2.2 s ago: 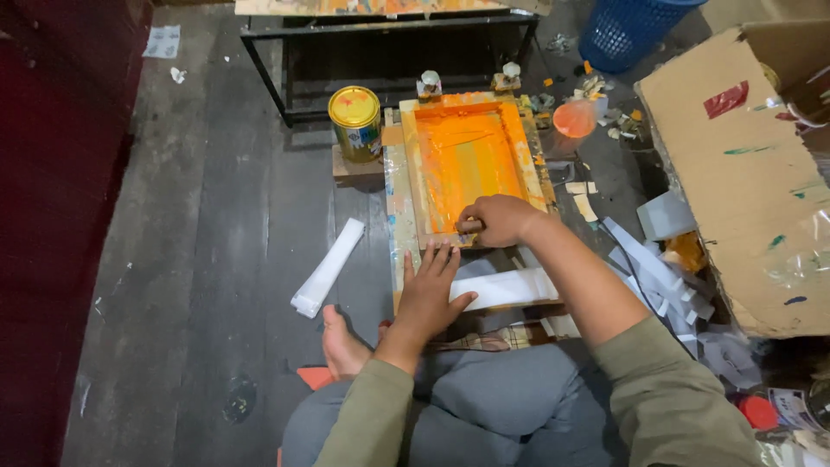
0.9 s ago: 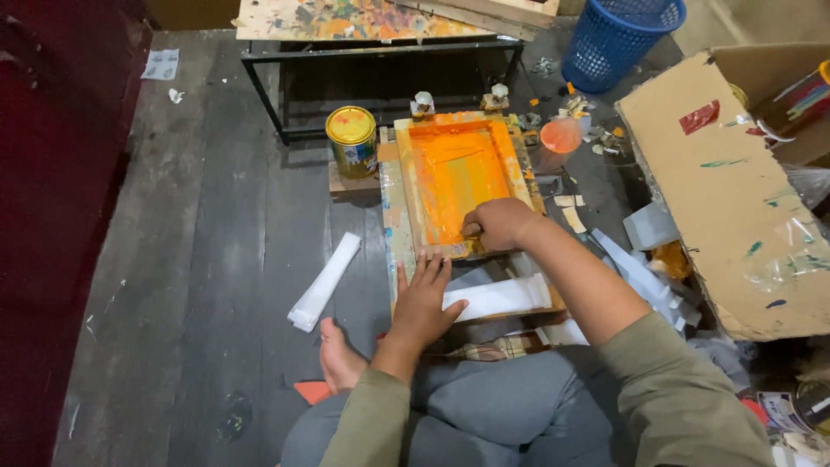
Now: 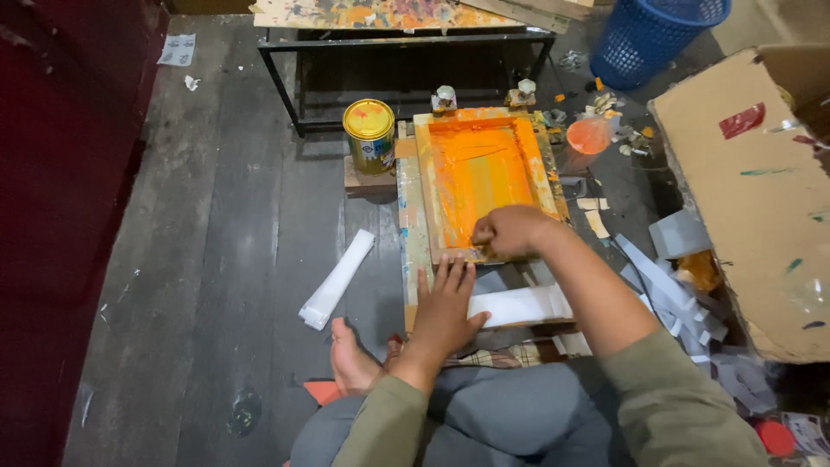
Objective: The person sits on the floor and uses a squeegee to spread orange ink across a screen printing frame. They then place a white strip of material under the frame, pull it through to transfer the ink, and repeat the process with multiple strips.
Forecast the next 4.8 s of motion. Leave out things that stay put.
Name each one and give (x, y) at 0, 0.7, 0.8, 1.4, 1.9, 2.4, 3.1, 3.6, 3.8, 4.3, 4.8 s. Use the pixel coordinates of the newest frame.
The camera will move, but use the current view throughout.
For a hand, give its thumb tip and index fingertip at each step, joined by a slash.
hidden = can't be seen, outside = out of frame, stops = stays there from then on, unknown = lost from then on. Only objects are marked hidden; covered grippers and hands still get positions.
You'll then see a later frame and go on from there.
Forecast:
wooden squeegee: (482, 236) (549, 232) (541, 239) (544, 241) (540, 242) (544, 237) (578, 195) (577, 199) (568, 209) (549, 239) (560, 241)
screen printing frame with orange ink: (485, 184) (494, 190) (495, 188) (499, 189) (498, 190) (499, 187) (518, 167) (518, 171) (513, 174) (503, 191) (504, 193)
single translucent white strip: hidden hidden hidden hidden hidden hidden hidden (487, 253) (478, 283) (455, 300) (477, 315)
left hand: (486, 311)/(469, 265) (486, 313)/(463, 277) (485, 311)/(463, 274) (488, 305)/(468, 275) (486, 306)/(466, 275) (480, 307)/(468, 284) (522, 265)/(507, 246) (472, 283)/(477, 269) (448, 319)/(458, 299) (417, 338)/(415, 330) (418, 341)/(414, 335)
right hand: (490, 246)/(482, 232) (561, 248)/(547, 217) (551, 256)/(538, 222) (534, 271)/(535, 223) (533, 268)/(532, 224) (535, 263)/(534, 222) (548, 228)/(581, 191) (549, 233)/(582, 196) (547, 242)/(574, 202) (533, 268)/(538, 226) (474, 353)/(465, 331)

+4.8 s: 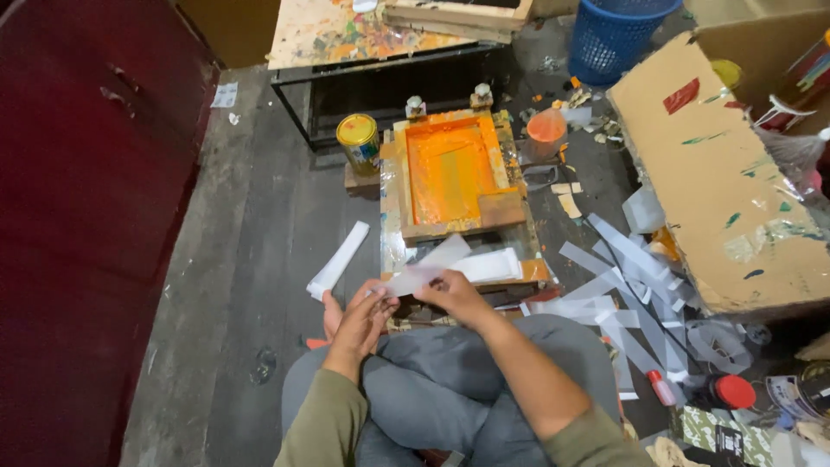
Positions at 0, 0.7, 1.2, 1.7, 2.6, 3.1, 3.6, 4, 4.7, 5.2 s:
single translucent white strip: (427, 266) (433, 260) (415, 258) (426, 259) (418, 246) (413, 255) (400, 256) (381, 271) (367, 284) (366, 276)
left hand: (384, 291)/(383, 287) (394, 281)/(394, 277) (382, 277)/(382, 272) (387, 277)/(389, 272) (373, 279)/(372, 267) (374, 277)/(369, 271) (356, 270)/(350, 264) (382, 276)/(383, 259) (401, 282)/(399, 271) (379, 272)/(378, 269)
right hand: (413, 288)/(415, 276) (414, 262)/(417, 262) (450, 235)/(451, 231) (466, 237)/(464, 229) (470, 237)/(461, 233) (456, 245)/(455, 229) (446, 246)/(449, 238) (428, 262)/(429, 255) (413, 286)/(411, 281) (429, 262)/(430, 258)

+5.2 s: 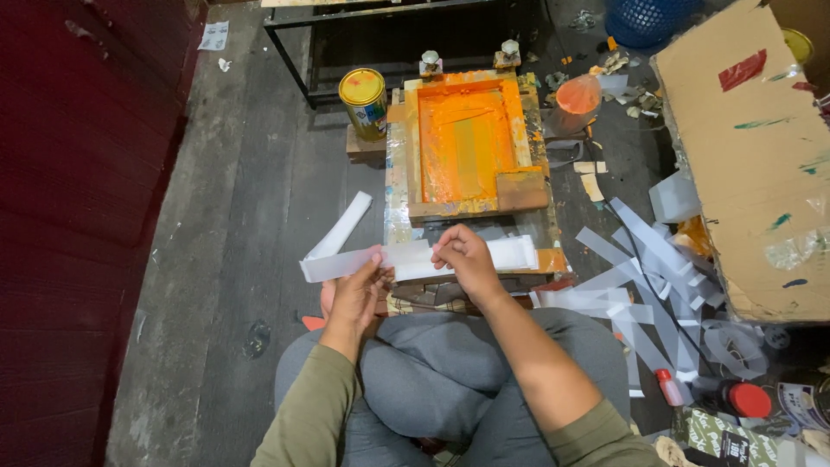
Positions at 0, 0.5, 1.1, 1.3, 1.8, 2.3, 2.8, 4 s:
single translucent white strip: (366, 261) (374, 264) (395, 248) (407, 242) (416, 240) (421, 240) (421, 240) (462, 249)
left hand: (380, 256)/(379, 252) (391, 260)/(387, 253) (369, 250)/(360, 251) (366, 250)/(361, 249) (364, 252)/(361, 246) (364, 251)/(361, 247) (365, 253)/(362, 248) (398, 266)/(394, 258)
right hand: (436, 250)/(437, 245) (419, 264)/(418, 257) (445, 247)/(440, 238) (453, 239)/(450, 230) (463, 234)/(463, 220) (468, 231)/(471, 218) (470, 228)/(473, 218) (420, 261)/(416, 249)

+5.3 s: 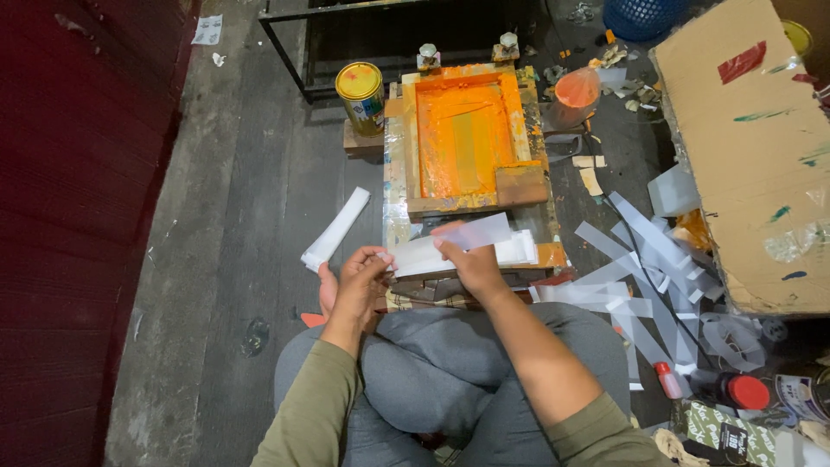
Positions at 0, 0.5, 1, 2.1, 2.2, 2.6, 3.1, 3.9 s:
single translucent white strip: (450, 243) (432, 231) (387, 240) hidden hidden hidden hidden hidden
left hand: (390, 256)/(387, 249) (378, 252)/(374, 244) (340, 243)/(332, 233) (326, 246)/(314, 242) (329, 247)/(312, 244) (324, 253)/(303, 243) (330, 256)/(309, 235) (326, 255)/(317, 240)
right hand: (434, 241)/(431, 235) (474, 215)/(475, 207) (442, 246)/(446, 230) (361, 194)/(360, 190) (364, 196)/(362, 192) (357, 196)/(353, 189) (354, 203)/(342, 180) (352, 199)/(342, 183)

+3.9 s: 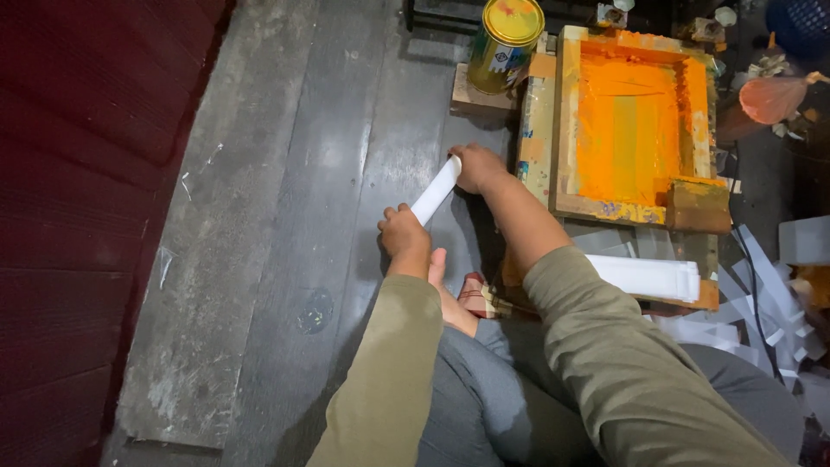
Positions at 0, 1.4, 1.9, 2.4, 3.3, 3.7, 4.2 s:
wide stack of white strips: (625, 276) (631, 294) (605, 278) (618, 290) (611, 284) (599, 285) (599, 285)
left hand: (415, 237)/(405, 217) (573, 333)/(584, 284) (557, 315)/(563, 275) (577, 318)/(585, 259) (570, 300)/(575, 263) (545, 299)/(552, 271) (550, 302)/(556, 271)
right hand: (464, 178)/(450, 152) (688, 325)/(718, 263) (649, 327)/(652, 276) (671, 321)/(672, 273) (668, 315)/(663, 281) (653, 314)/(649, 288) (651, 310)/(648, 284)

